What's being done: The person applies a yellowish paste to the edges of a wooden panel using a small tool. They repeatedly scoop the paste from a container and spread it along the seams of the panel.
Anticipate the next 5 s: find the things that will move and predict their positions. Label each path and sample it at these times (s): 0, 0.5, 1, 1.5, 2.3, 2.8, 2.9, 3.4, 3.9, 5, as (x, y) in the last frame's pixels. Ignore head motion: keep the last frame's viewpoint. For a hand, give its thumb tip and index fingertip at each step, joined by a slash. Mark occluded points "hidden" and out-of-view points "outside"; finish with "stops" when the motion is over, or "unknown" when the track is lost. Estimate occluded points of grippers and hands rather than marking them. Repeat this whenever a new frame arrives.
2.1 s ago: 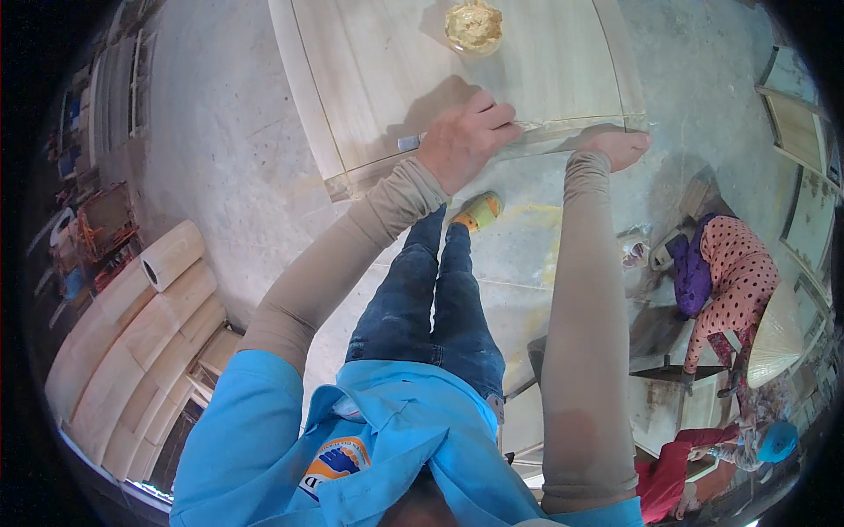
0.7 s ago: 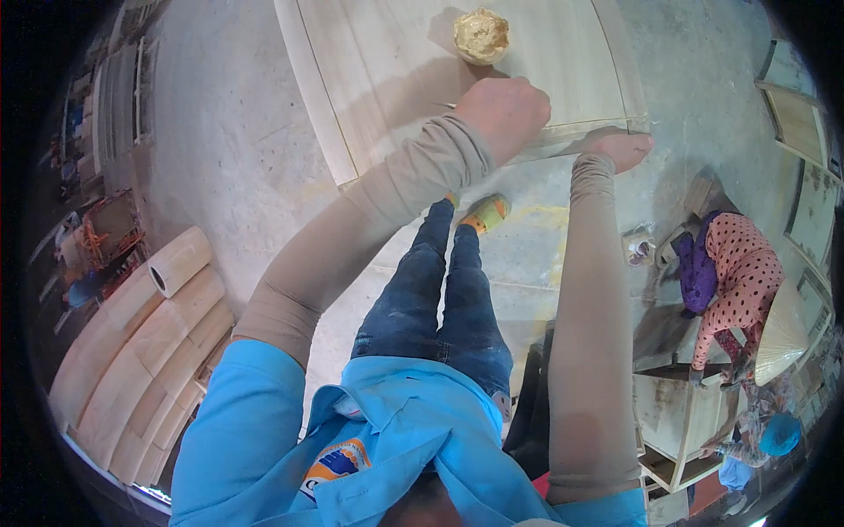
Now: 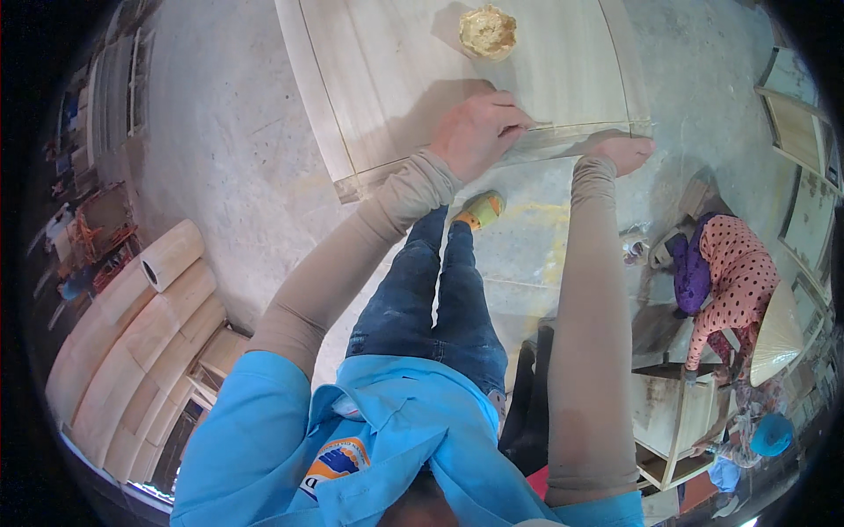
thin metal putty knife: (498, 128) (505, 135) (504, 153) (514, 158) (564, 170) (612, 167) (599, 171) (609, 163) (533, 157) (467, 144)
left hand: (519, 134)/(525, 129) (527, 140)/(536, 133) (512, 156)/(518, 143) (514, 171)/(511, 156) (568, 165)/(562, 150) (612, 164)/(609, 147) (603, 163)/(599, 146) (608, 163)/(606, 146) (560, 148)/(569, 126) (493, 153)/(513, 127)
right hand: (653, 147)/(643, 137) (656, 147)/(644, 138) (665, 130)/(657, 122) outside outside outside outside outside outside outside/(611, 2)

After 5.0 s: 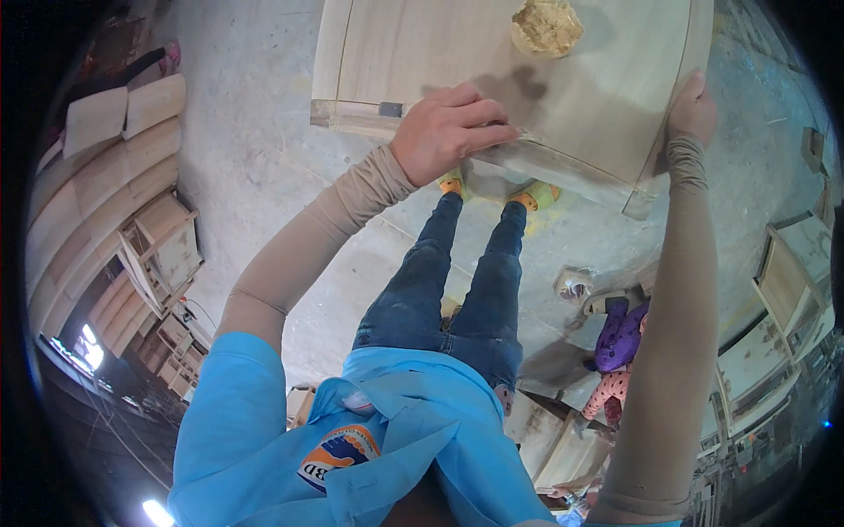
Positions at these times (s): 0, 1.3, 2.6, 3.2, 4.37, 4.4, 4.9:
thin metal putty knife: (462, 123) (450, 127) outside (430, 67) (462, 120) stops
left hand: (483, 144)/(517, 131) (480, 145)/(496, 140) outside (457, 83)/(464, 73) (488, 145)/(510, 140) stops
right hand: (697, 70)/(691, 78) (699, 77)/(685, 95) (700, 79)/(688, 98) stops

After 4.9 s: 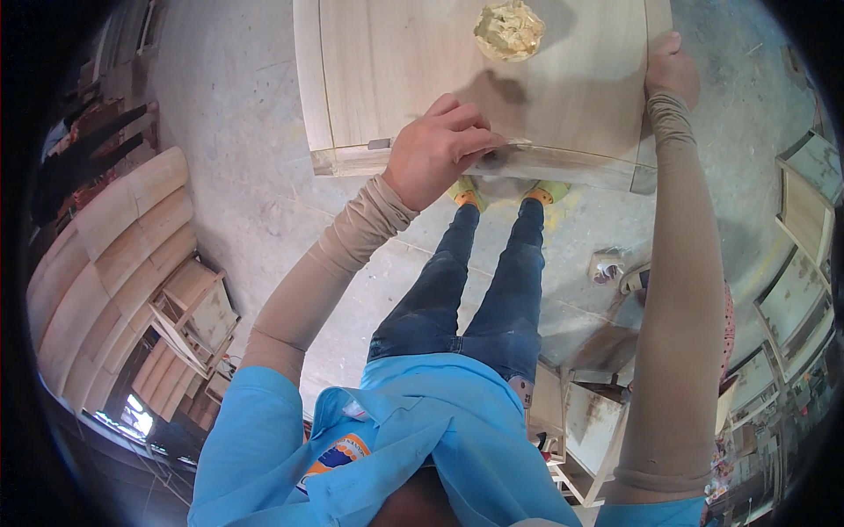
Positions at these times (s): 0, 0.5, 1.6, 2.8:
thin metal putty knife: (450, 142) (465, 138) (423, 136) (439, 137)
left hand: (483, 155)/(500, 144) (498, 155)/(512, 145) (460, 145)/(481, 134) (475, 150)/(492, 138)

